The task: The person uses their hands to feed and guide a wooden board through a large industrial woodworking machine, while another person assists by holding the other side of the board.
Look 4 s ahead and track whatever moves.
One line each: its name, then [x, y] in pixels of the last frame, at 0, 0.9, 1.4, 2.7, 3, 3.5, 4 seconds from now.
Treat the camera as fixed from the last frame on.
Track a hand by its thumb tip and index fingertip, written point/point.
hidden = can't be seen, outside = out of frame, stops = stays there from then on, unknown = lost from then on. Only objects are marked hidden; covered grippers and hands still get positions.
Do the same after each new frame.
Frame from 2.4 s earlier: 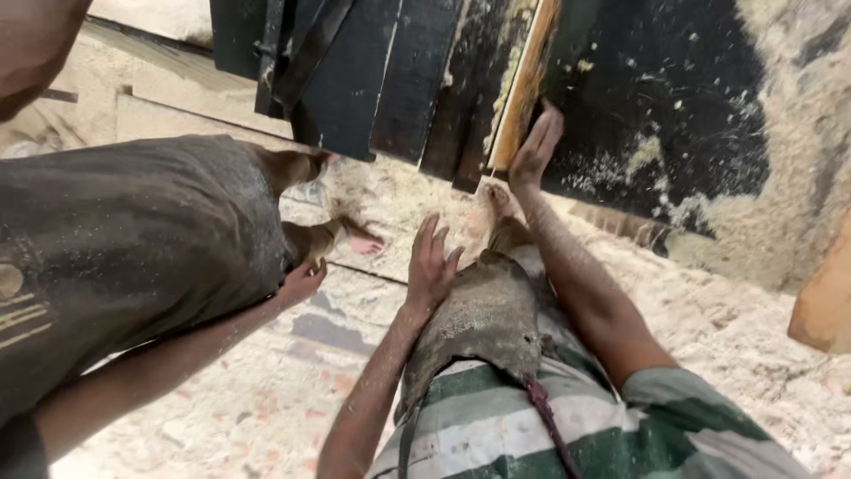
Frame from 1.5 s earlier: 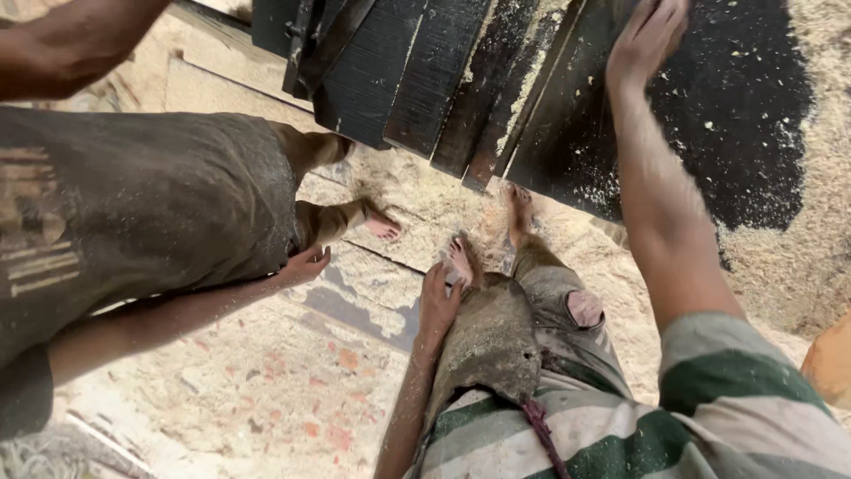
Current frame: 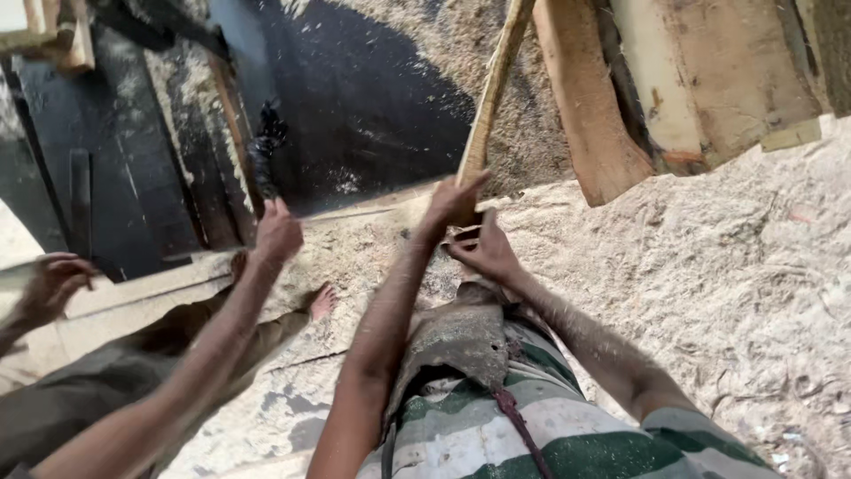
thin yellowish wooden strip: [492, 93] [315, 212] [309, 146] [280, 53] [252, 31] hidden hidden
orange-brown wooden plank: [585, 100] [585, 100] [585, 100] [585, 100] [585, 100] [585, 100] [538, 83]
left hand: [487, 190]/[492, 172] [355, 336]/[368, 338] [328, 225]/[345, 239] [307, 102]/[282, 75] [266, 80]/[265, 78] [348, 214]/[330, 198] [511, 165]/[500, 178]
right hand: [453, 241]/[476, 214] [305, 231]/[319, 199] [285, 112]/[305, 80] [366, 82]/[369, 84] [533, 184]/[537, 187] [659, 179]/[643, 185] [548, 190]/[531, 184]

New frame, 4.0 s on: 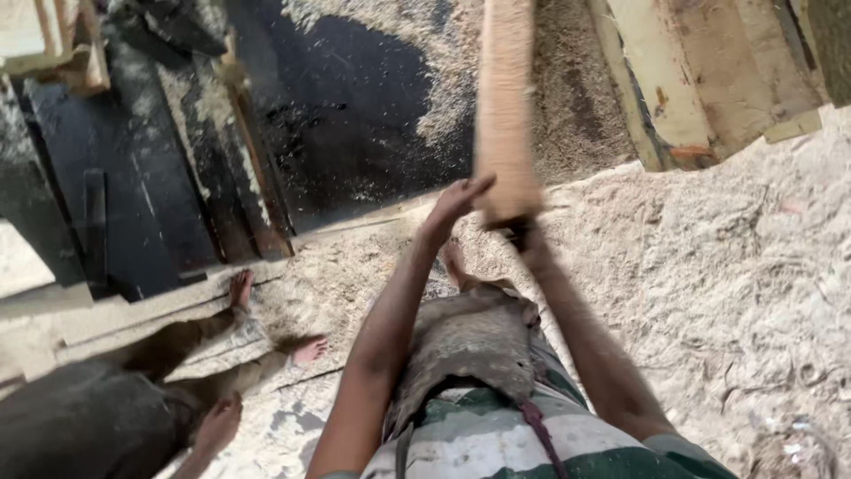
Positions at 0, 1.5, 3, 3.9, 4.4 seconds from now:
orange-brown wooden plank: [507, 106] [265, 216] [252, 116] outside [277, 2]
left hand: [488, 183]/[479, 197] [316, 352]/[323, 344] [289, 209]/[266, 179] [312, 322]/[304, 312] [337, 331]/[332, 325]
right hand: [525, 207]/[509, 202] [318, 263]/[330, 246] [308, 135]/[313, 116] [335, 2]/outside [478, 159]/[514, 139]

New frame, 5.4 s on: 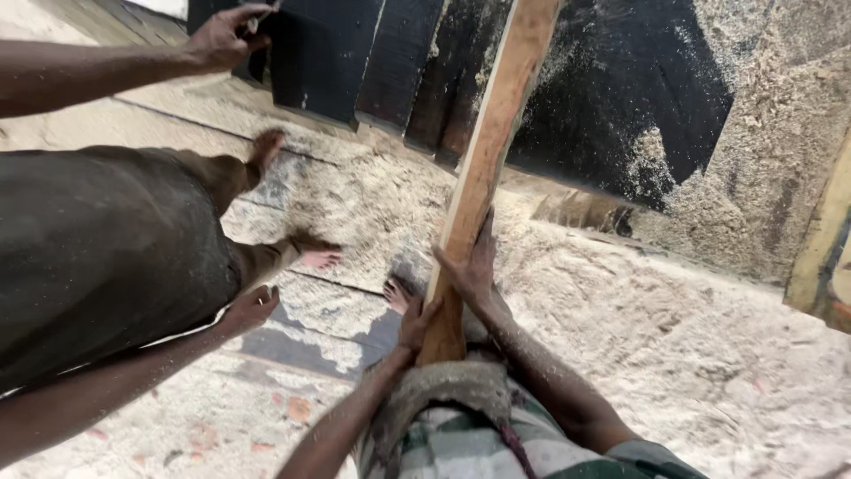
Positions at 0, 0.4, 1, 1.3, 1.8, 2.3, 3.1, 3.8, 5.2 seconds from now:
orange-brown wooden plank: [489, 153] [520, 94] [529, 45] [537, 53] [544, 49] [574, 17] outside [495, 165] [529, 59]
left hand: [438, 300]/[434, 301] [466, 234]/[430, 206] [528, 96]/[502, 30] [518, 160]/[491, 93] [497, 131]/[500, 92] [517, 72]/[522, 42] [446, 225]/[436, 218] [439, 311]/[437, 298] [523, 150]/[500, 88]
right hand: [430, 253]/[493, 211] [457, 178]/[520, 145] [510, 14]/outside [539, 84]/[540, 71] [560, 83]/[560, 71] outside [648, 43]/[651, 38] [443, 259]/[481, 231] [543, 65]/[548, 58]

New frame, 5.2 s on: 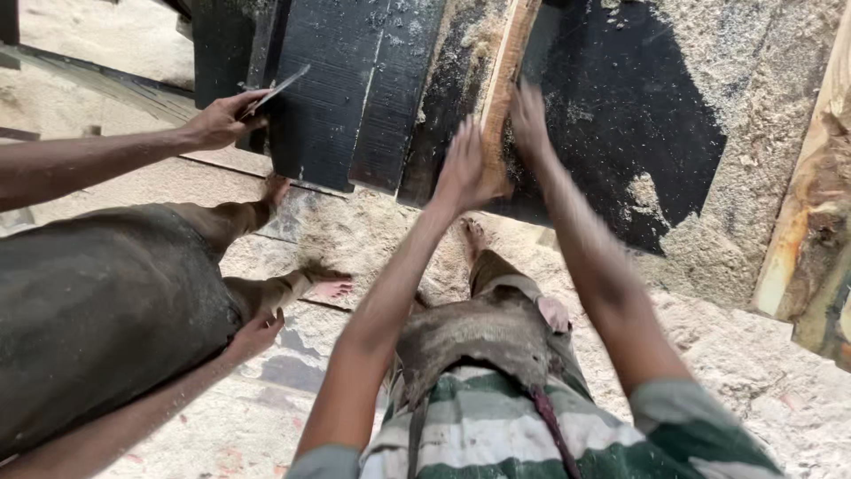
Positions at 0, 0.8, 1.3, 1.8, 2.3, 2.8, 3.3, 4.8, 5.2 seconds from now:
orange-brown wooden plank: [505, 87] [522, 51] [539, 39] [556, 26] [529, 236] [519, 312] [502, 293] hidden hidden
bark-covered wooden slab: hidden hidden hidden hidden hidden hidden hidden [638, 157] [497, 246]
left hand: [503, 179]/[474, 124] [494, 87]/[492, 60] [448, 217]/[445, 195] [443, 277]/[436, 265] [465, 347]/[458, 330] [489, 401]/[463, 347] [487, 404]/[467, 361] [456, 297]/[464, 258] [424, 350]/[430, 341]
right hand: [515, 96]/[523, 85] [554, 41]/[546, 28] outside/[627, 7] [612, 140]/[609, 135] [506, 272]/[549, 237] [498, 359]/[504, 321] [475, 377]/[495, 323] [567, 212]/[577, 200] [490, 248]/[471, 227]

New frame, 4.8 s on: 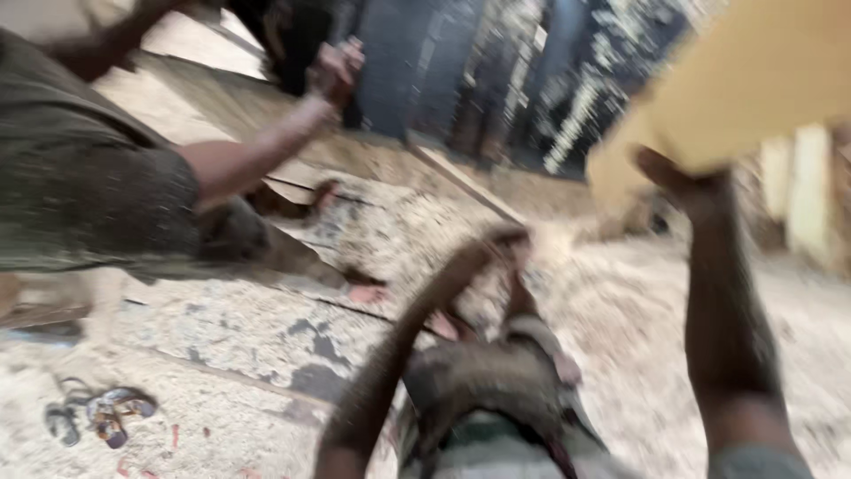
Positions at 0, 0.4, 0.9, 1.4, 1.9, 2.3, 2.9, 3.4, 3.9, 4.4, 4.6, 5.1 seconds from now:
bark-covered wooden slab: [725, 90] [550, 207] [508, 166] [514, 120] [534, 63] outside [588, 38] [612, 71] [524, 207] [493, 161] [512, 106] [522, 56]
left hand: [508, 262]/[513, 222] [471, 322]/[476, 315] [470, 300]/[469, 284] [467, 270]/[453, 228] [478, 134]/[507, 108] [475, 98]/[476, 81] [421, 243]/[415, 236] [451, 244]/[447, 236] [484, 312]/[479, 300] [458, 294]/[463, 293] [482, 234]/[482, 245] [506, 174]/[476, 163]
right hand: [632, 165]/[642, 152] [537, 215]/[517, 191] [499, 230]/[518, 206] [508, 156]/[527, 132] [565, 46]/[576, 20] [605, 136]/[615, 101] [617, 42]/outside [567, 85]/[637, 61] [477, 272]/[516, 231] [462, 222]/[497, 191] [483, 155]/[513, 144] outside

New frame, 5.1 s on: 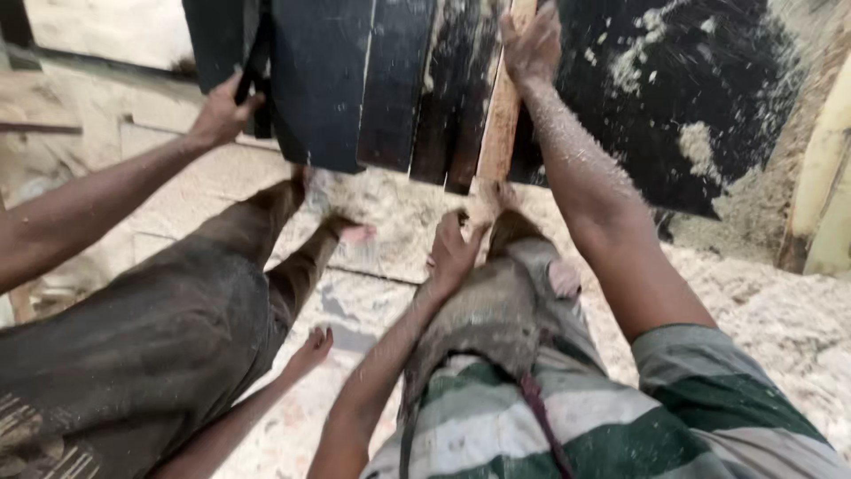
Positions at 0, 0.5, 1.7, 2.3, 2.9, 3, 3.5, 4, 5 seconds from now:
bark-covered wooden slab: [505, 93] [509, 64] outside hidden hidden hidden hidden hidden hidden
pale yellow wooden board: hidden hidden outside [571, 198] [452, 216] [460, 193] [488, 96] [478, 57] [480, 40]
left hand: [492, 221]/[462, 206] [489, 149]/[485, 129] [433, 226]/[430, 216] [511, 305]/[503, 281] [427, 338]/[425, 330] [428, 326]/[425, 316] [466, 223]/[440, 190] [465, 79]/[439, 45] [450, 109]/[444, 69]
right hand: [514, 1]/outside [503, 127]/[519, 107] [850, 164]/outside [504, 265]/[566, 246] [444, 291]/[459, 266] [447, 279]/[460, 255] [485, 177]/[499, 153] [494, 29]/[503, 10] [501, 50]/[515, 24]

